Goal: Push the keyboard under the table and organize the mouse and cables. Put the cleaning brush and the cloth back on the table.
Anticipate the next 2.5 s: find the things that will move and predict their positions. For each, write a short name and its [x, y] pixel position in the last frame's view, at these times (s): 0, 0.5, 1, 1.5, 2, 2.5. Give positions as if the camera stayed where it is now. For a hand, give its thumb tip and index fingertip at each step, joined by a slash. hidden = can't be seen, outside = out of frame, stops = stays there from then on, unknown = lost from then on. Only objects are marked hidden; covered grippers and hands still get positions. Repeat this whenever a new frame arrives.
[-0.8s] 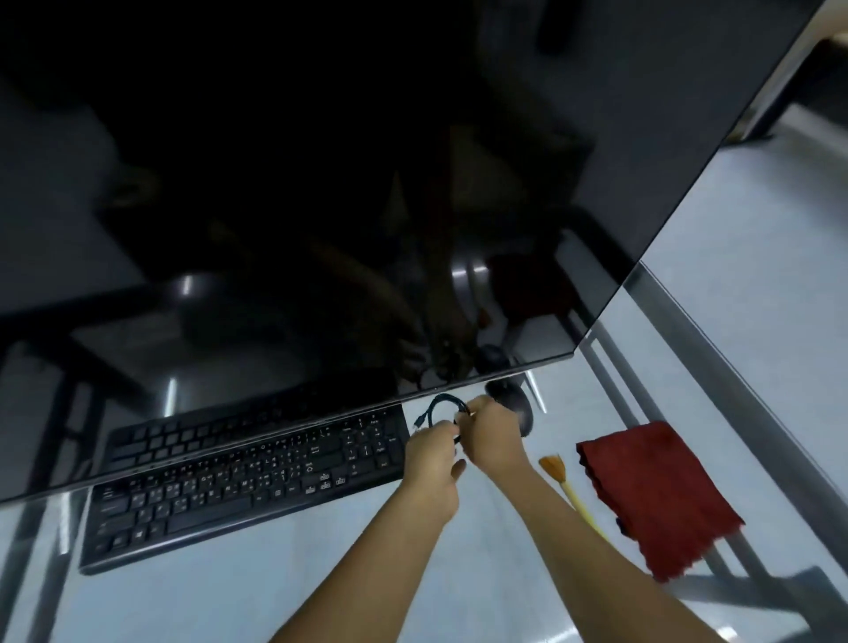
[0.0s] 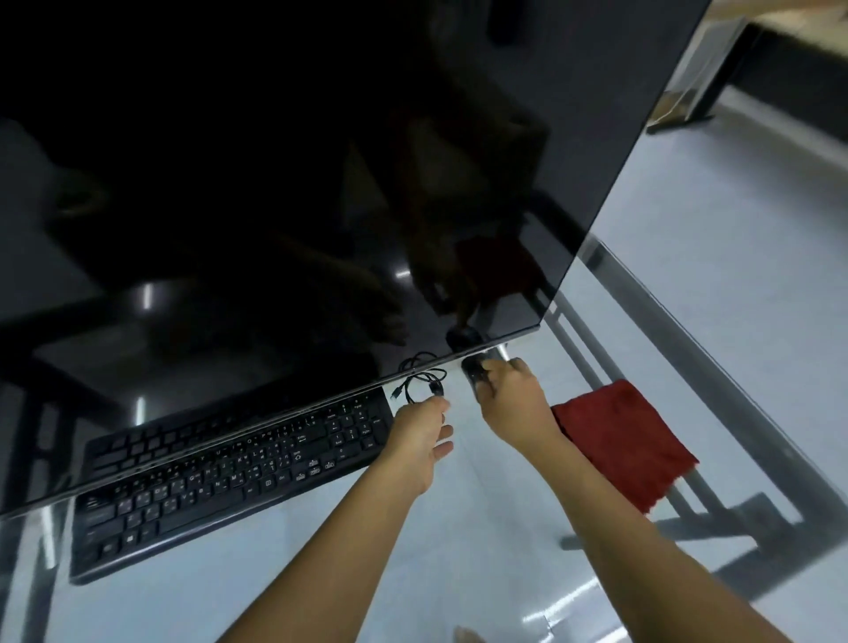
yellow-handled cleaning brush: [565, 469] [575, 478] [657, 398] outside outside outside
red cloth: [627, 440] [621, 446] [758, 337] outside outside outside
left hand: [444, 404]/[448, 407] [555, 439]/[545, 450] [643, 364]/[628, 370] outside outside outside
right hand: [486, 381]/[486, 367] [630, 412]/[660, 401] [740, 298]/[738, 301] outside outside outside

